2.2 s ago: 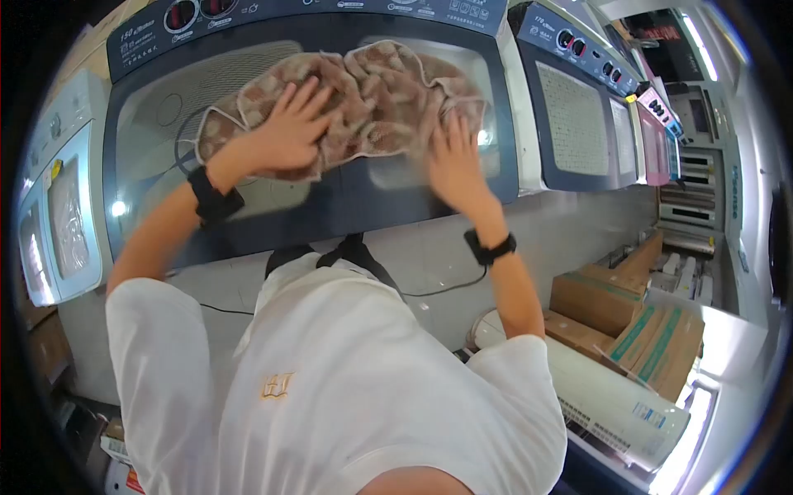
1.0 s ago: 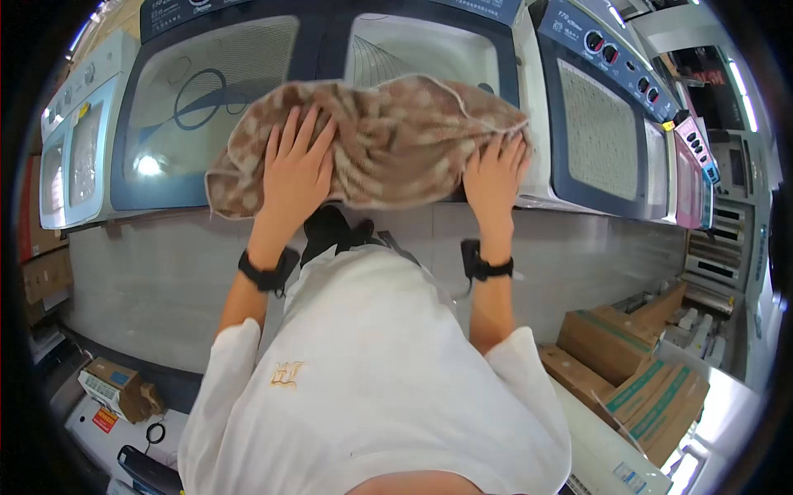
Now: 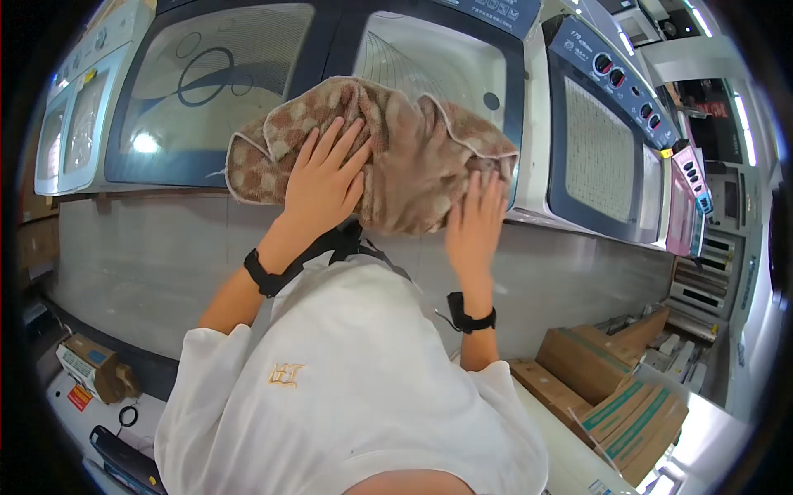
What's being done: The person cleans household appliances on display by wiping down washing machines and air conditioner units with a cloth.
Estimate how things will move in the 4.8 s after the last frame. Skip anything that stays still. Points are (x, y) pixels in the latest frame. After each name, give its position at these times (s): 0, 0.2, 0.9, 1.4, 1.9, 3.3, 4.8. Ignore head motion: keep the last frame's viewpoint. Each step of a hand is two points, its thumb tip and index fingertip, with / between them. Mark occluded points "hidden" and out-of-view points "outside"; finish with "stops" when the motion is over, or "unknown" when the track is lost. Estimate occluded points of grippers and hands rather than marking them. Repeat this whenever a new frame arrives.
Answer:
brown checkered towel: (382, 155) (387, 147) (299, 136) (256, 118) (176, 140) (254, 140) (572, 202)
left hand: (358, 170)/(367, 141) (367, 152)/(376, 126) (202, 143)/(196, 112) (193, 103)/(188, 78) (121, 136)/(114, 117) (217, 156)/(230, 123) (555, 160)/(570, 139)
right hand: (462, 204)/(480, 173) (482, 172)/(502, 151) (458, 169)/(480, 145) (378, 152)/(402, 118) (250, 152)/(261, 118) (294, 170)/(308, 140) (602, 238)/(613, 224)

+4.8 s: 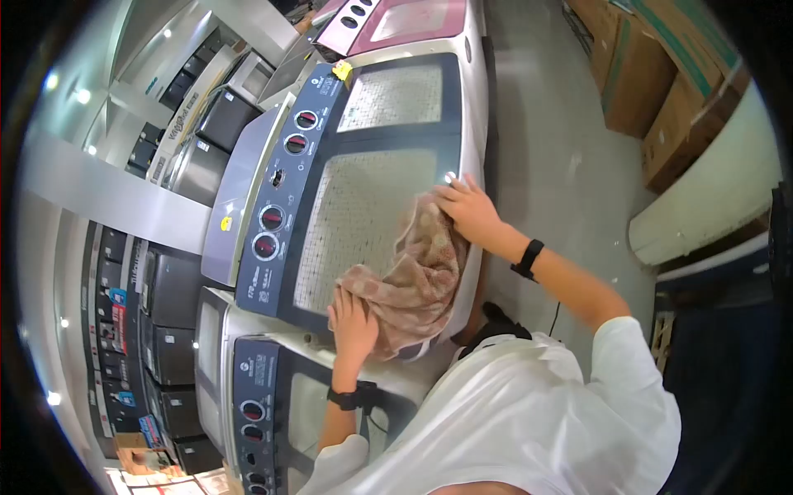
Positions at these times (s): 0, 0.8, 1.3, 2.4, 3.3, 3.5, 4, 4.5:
brown checkered towel: (413, 280) (400, 144) (399, 120) (347, 152) (334, 260) (350, 266) stops
left hand: (373, 308)/(352, 285) (374, 199)/(350, 186) (380, 164)/(358, 154) (321, 191)/(303, 184) (330, 300)/(309, 297) (257, 337)/(230, 321) (368, 430)/(277, 411) (426, 434)/(326, 433)
right hand: (456, 212)/(435, 199) (433, 82)/(426, 70) (418, 83)/(403, 79) (371, 102)/(356, 100) (346, 206)/(324, 208) (370, 213)/(348, 217) stops

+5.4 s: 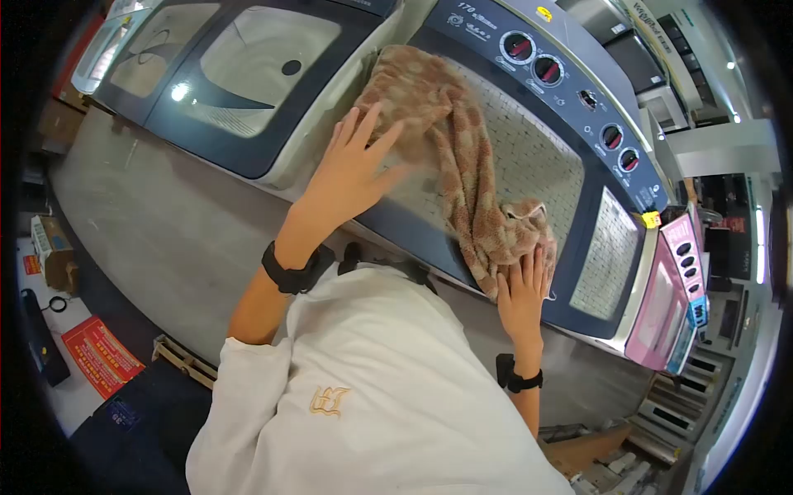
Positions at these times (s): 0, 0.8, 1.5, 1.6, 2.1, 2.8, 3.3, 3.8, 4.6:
brown checkered towel: (463, 167) (463, 197) (550, 271) (551, 281) (584, 294) (620, 323) (664, 357) (647, 347) (653, 347)
left hand: (394, 166)/(399, 123) (418, 222)/(427, 177) (510, 306)/(531, 289) (509, 309)/(529, 293) (545, 319)/(556, 302) (587, 338)/(595, 324) (641, 351)/(652, 349) (636, 348)/(643, 341) (660, 335)/(662, 323)
right hand: (505, 276)/(517, 253) (527, 265)/(546, 248) (551, 302)/(567, 290) (552, 320)/(568, 305) (575, 318)/(588, 308) (616, 347)/(626, 341) (654, 386)/(672, 387) (643, 369)/(651, 363) (653, 365)/(659, 361)

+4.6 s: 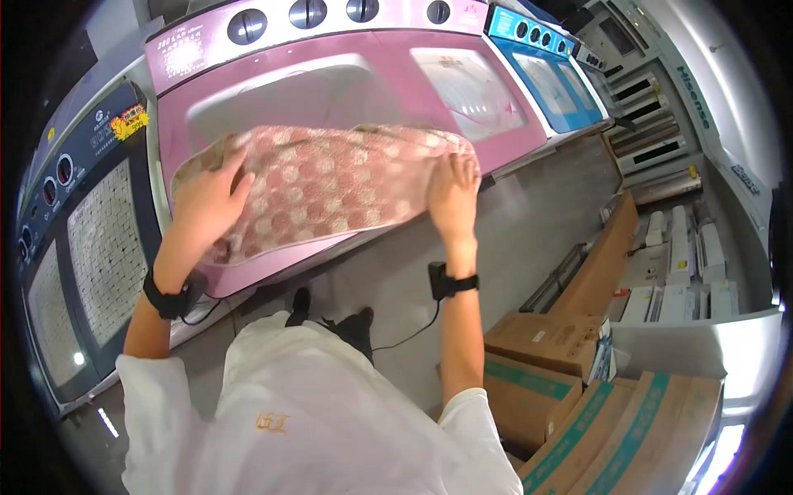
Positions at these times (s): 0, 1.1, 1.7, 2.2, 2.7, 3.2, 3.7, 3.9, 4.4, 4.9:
brown checkered towel: (328, 183) (351, 199) (345, 218) (341, 221) (337, 202) (300, 113) (299, 84) (296, 78) (259, 124) (246, 188)
left hand: (248, 178)/(242, 155) (282, 230)/(255, 206) (283, 237)/(260, 213) (275, 252)/(254, 224) (275, 261)/(252, 222) (273, 120)/(248, 92) (260, 98)/(263, 65) (260, 94)/(265, 63) (197, 148)/(196, 112) (208, 222)/(201, 174)
right hand: (436, 178)/(446, 157) (441, 160)/(438, 140) (443, 180)/(442, 156) (452, 177)/(445, 155) (459, 179)/(446, 153) (368, 77)/(361, 62) (375, 60)/(372, 46) (351, 68)/(345, 51) (373, 106)/(363, 93) (328, 170)/(309, 146)

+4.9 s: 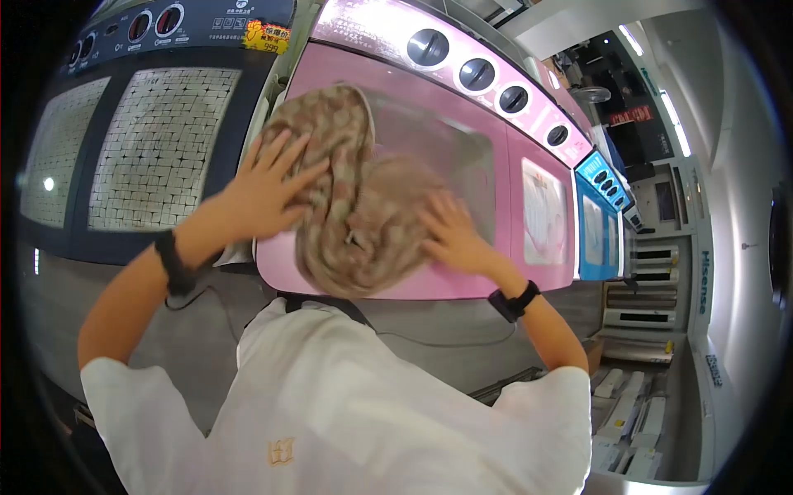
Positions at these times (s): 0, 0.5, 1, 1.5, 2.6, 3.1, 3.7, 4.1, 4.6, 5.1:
brown checkered towel: (353, 204) (370, 193) (496, 177) (528, 219) (540, 211) (536, 217) (536, 215) (537, 215) (533, 216) (538, 249)
left hand: (300, 210)/(323, 162) (297, 252)/(314, 209) (471, 213)/(472, 181) (502, 214)/(510, 191) (525, 211)/(535, 190) (518, 224)/(529, 198) (519, 223)/(531, 198) (519, 221)/(532, 198) (516, 223)/(526, 196) (517, 242)/(528, 214)
right hand: (428, 236)/(423, 202) (412, 272)/(413, 240) (515, 191)/(521, 178) (564, 256)/(566, 245) (564, 149)/(564, 133) (566, 133)/(552, 140) (560, 147)/(562, 146) (565, 142)/(556, 149) (565, 162)/(565, 161) (557, 266)/(562, 251)

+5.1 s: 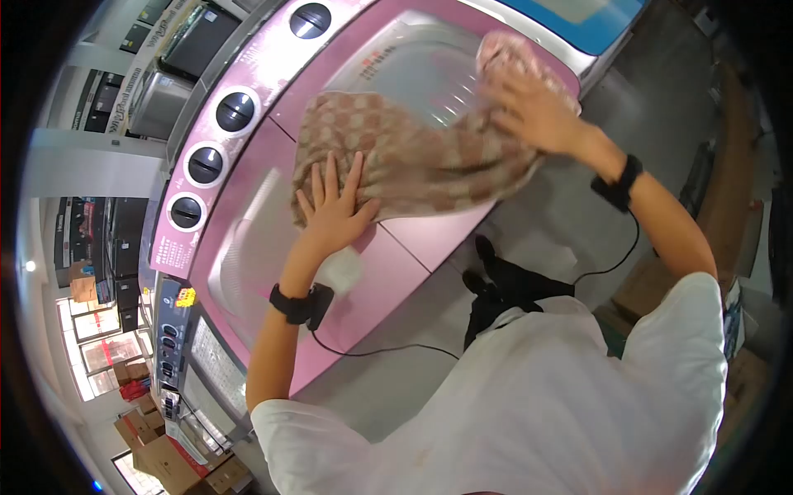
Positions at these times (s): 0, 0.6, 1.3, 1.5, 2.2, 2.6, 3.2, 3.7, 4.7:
brown checkered towel: (428, 158) (522, 113) (594, 12) (598, 7) (601, 6) (616, 1) outside outside (566, 3)
left hand: (377, 204)/(358, 158) (520, 153)/(500, 114) (601, 39)/(583, 15) (599, 24)/outside (599, 15)/outside (592, 14)/outside (604, 32)/(580, 7) outside (560, 23)/(536, 7)
right hand: (500, 120)/(481, 95) (545, 115)/(537, 97) (626, 15)/outside outside outside outside outside outside outside

